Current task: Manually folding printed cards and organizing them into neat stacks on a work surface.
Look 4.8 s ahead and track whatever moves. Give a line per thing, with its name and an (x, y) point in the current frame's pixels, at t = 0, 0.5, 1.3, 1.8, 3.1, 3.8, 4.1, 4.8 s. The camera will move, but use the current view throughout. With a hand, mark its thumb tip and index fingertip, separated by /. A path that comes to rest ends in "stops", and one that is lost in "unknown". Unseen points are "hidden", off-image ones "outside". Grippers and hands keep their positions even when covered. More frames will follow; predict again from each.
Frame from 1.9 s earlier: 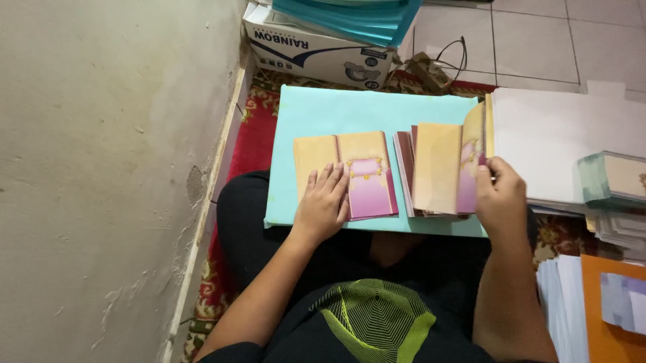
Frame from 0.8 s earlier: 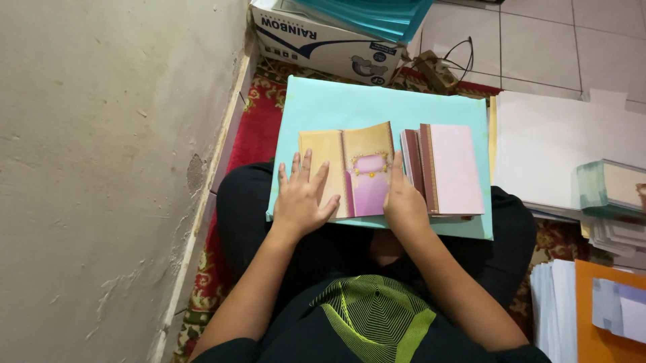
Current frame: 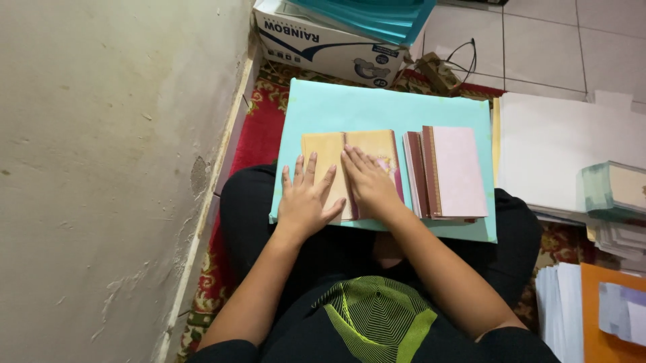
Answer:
left hand: (344, 202)/(335, 169) (348, 192)/(344, 165) (362, 193)/(356, 167) (343, 139)/(338, 120) (360, 200)/(358, 173) (362, 192)/(357, 167) (359, 197)/(356, 170) (360, 211)/(358, 181)
right hand: (352, 180)/(341, 155) (368, 168)/(375, 143) (368, 168)/(376, 143) (363, 172)/(373, 146) (367, 179)/(371, 154) stops

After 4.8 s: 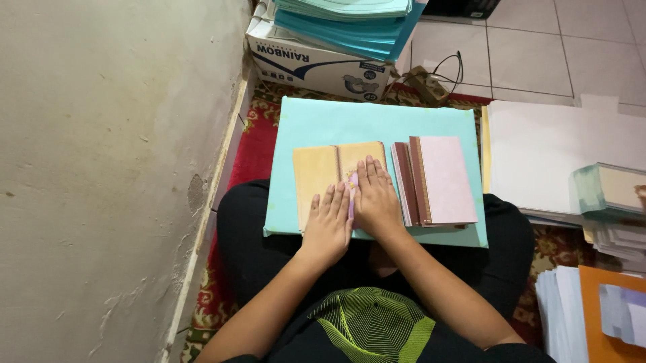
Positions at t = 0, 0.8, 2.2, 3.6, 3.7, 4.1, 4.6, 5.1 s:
yellow and pink folded card: (442, 179) (442, 179) (440, 179) (346, 188) stops
left hand: (352, 221)/(348, 191) (353, 205)/(349, 180) (349, 179)/(344, 155) (315, 188)/(307, 190) (314, 188)/(306, 188) (315, 185)/(305, 181) (331, 188)/(327, 168) (333, 181)/(322, 157)
right hand: (357, 190)/(359, 164) (357, 189)/(360, 165) (409, 198)/(441, 178) (386, 209)/(388, 195) (385, 211)/(390, 194) (347, 206)/(343, 182) (344, 196)/(337, 169) (348, 205)/(337, 180)

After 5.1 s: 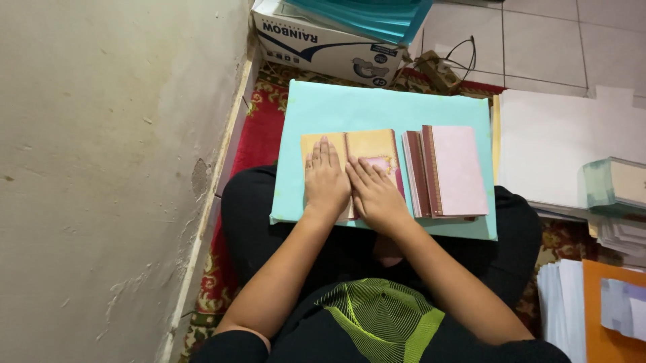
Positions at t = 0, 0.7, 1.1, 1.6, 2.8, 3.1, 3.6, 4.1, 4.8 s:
left hand: (342, 168)/(331, 144) (344, 171)/(332, 146) (363, 193)/(358, 166) (363, 173)/(349, 145) (356, 195)/(350, 166) (352, 198)/(347, 165) (356, 166)/(345, 141) (356, 186)/(349, 158) (357, 182)/(351, 154)
right hand: (356, 194)/(346, 168) (374, 178)/(381, 153) (374, 176)/(382, 152) (374, 176)/(381, 152) (370, 179)/(373, 153) (347, 160)/(341, 135) (366, 189)/(368, 162) (364, 188)/(366, 160) (364, 180)/(369, 154)

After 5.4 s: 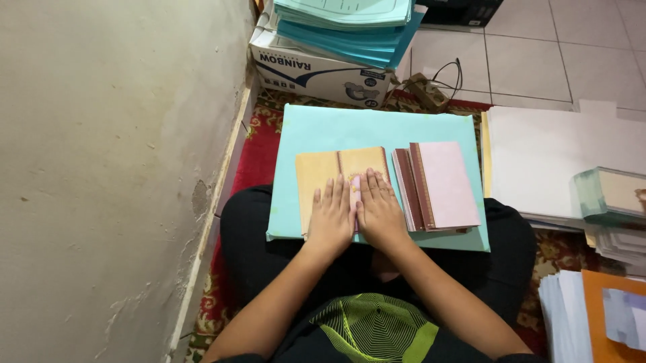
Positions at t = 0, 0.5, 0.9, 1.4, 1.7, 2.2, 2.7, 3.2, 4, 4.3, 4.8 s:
yellow and pink folded card: (444, 185) (444, 185) (444, 185) (444, 185) (444, 185) (444, 185) (438, 182) (365, 177) (344, 191) stops
left hand: (355, 210)/(347, 183) (355, 169)/(346, 147) (352, 204)/(350, 178) (353, 198)/(349, 173) (352, 193)/(346, 167) (351, 190)/(346, 166) (352, 194)/(350, 174) (344, 184)/(324, 166) (314, 192)/(315, 179) (326, 194)/(323, 178) (332, 195)/(336, 177)
right hand: (358, 203)/(362, 176) (358, 203)/(362, 176) (356, 191)/(361, 168) (360, 196)/(368, 171) (367, 216)/(367, 190) (410, 208)/(439, 180) (453, 193)/(449, 196) (419, 197)/(422, 184) (349, 217)/(343, 191) (346, 217)/(341, 189) (344, 186)/(338, 161)

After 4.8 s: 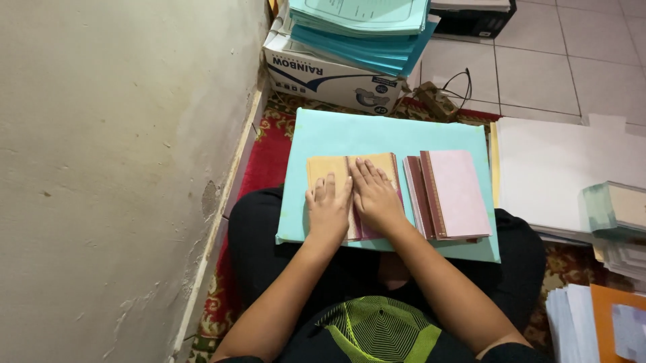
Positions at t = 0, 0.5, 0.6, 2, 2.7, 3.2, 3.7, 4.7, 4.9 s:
left hand: (343, 200)/(347, 182) (337, 194)/(341, 171) (337, 194)/(340, 171) (357, 204)/(344, 178) (356, 184)/(352, 162) (347, 177)/(342, 157) (351, 178)/(345, 156) (361, 181)/(354, 159) (361, 182)/(354, 159)
right hand: (355, 192)/(350, 166) (350, 194)/(345, 170) (351, 183)/(350, 161) (368, 203)/(376, 178) (364, 201)/(369, 177) (353, 189)/(350, 167) (371, 198)/(375, 175) (381, 215)/(376, 195) (441, 201)/(452, 182)

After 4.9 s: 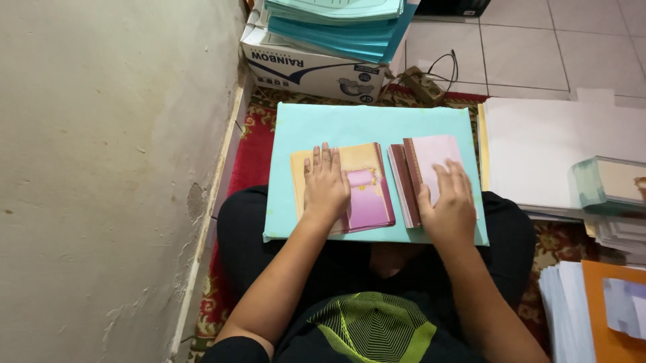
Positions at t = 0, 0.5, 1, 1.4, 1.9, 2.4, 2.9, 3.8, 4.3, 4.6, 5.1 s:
yellow and pink folded card: (439, 180) (442, 178) (433, 176) (435, 160) (341, 186) (344, 190) (340, 191) stops
left hand: (345, 174)/(336, 150) (344, 175)/(337, 152) (343, 177)/(337, 154) (354, 185)/(353, 158) (316, 191)/(284, 156) (311, 197)/(316, 187) (304, 190)/(310, 180) (320, 196)/(317, 180) (329, 171)/(329, 153) (329, 170)/(330, 153) (349, 203)/(344, 176)
right hand: (423, 188)/(434, 168) (422, 192)/(432, 195) (443, 187)/(439, 192) (482, 181)/(471, 191) (394, 192)/(392, 179) (377, 205)/(384, 199) (347, 213)/(336, 193) (341, 208)/(328, 183) (343, 236)/(335, 206) (338, 230)/(331, 200) (355, 192)/(346, 164)

